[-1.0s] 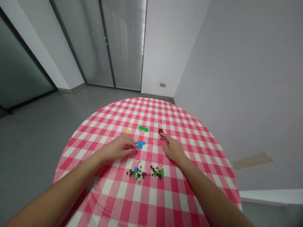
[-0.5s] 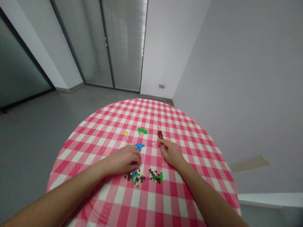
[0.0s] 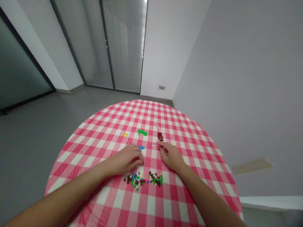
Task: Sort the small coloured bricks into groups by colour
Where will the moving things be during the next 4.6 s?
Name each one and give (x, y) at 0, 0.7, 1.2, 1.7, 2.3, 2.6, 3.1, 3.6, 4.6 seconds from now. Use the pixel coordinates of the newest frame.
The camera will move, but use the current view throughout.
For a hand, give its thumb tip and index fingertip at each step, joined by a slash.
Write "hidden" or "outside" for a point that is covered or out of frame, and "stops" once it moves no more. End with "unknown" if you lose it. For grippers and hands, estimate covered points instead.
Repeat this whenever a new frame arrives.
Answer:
small green brick: hidden hidden hidden hidden hidden hidden hidden (161, 175) (156, 164)
tiny green brick: (142, 164) (146, 158) (146, 158) hidden hidden hidden hidden hidden hidden
left hand: (141, 161)/(140, 164) (145, 157)/(143, 163) (146, 158)/(146, 159) (127, 135)/(128, 137) (139, 137)/(138, 142) (140, 136)/(139, 139) (142, 137)/(140, 142) (142, 156)/(139, 161) (150, 168)/(151, 166)
right hand: (162, 148)/(156, 144) (148, 160)/(145, 160) (148, 158)/(146, 160) (157, 151)/(154, 151) (161, 147)/(159, 148) (161, 148)/(158, 149) (161, 172)/(158, 174) (159, 181)/(157, 179) (156, 168)/(156, 167)

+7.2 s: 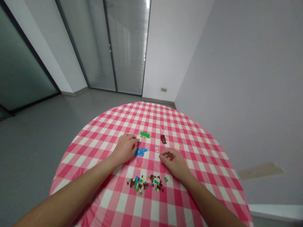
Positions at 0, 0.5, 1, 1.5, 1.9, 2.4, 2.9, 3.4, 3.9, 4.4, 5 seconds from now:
left hand: (136, 144)/(139, 144) (136, 146)/(142, 141) (135, 147)/(144, 133) (136, 149)/(145, 134) (136, 151)/(145, 144) (135, 151)/(144, 147) stops
right hand: (160, 156)/(161, 157) (160, 156)/(160, 156) (160, 156)/(160, 156) (162, 166)/(160, 166) (174, 184)/(166, 182) (175, 183)/(170, 183) (173, 182)/(167, 183) (171, 182)/(162, 185) (169, 184)/(160, 185) (167, 181)/(161, 182) (162, 166)/(158, 166)

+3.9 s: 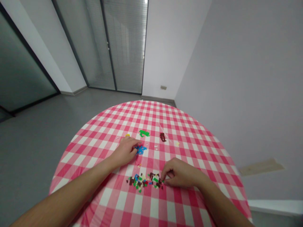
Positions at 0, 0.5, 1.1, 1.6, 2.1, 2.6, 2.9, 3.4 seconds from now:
small green brick: hidden hidden hidden (155, 164) (153, 162) (150, 158) hidden hidden
left hand: (134, 148)/(142, 145) (134, 148)/(142, 146) (134, 149)/(142, 145) (135, 150)/(142, 149) (135, 150)/(142, 150) (148, 158)/(150, 149) (150, 159)/(151, 150) (142, 145)/(143, 145)
right hand: (168, 181)/(159, 183) (167, 179)/(160, 180) (161, 164)/(158, 164) (159, 165)/(154, 163) (156, 163)/(152, 163) (152, 160)/(150, 160) (151, 161)/(148, 161) (157, 155)/(152, 148)

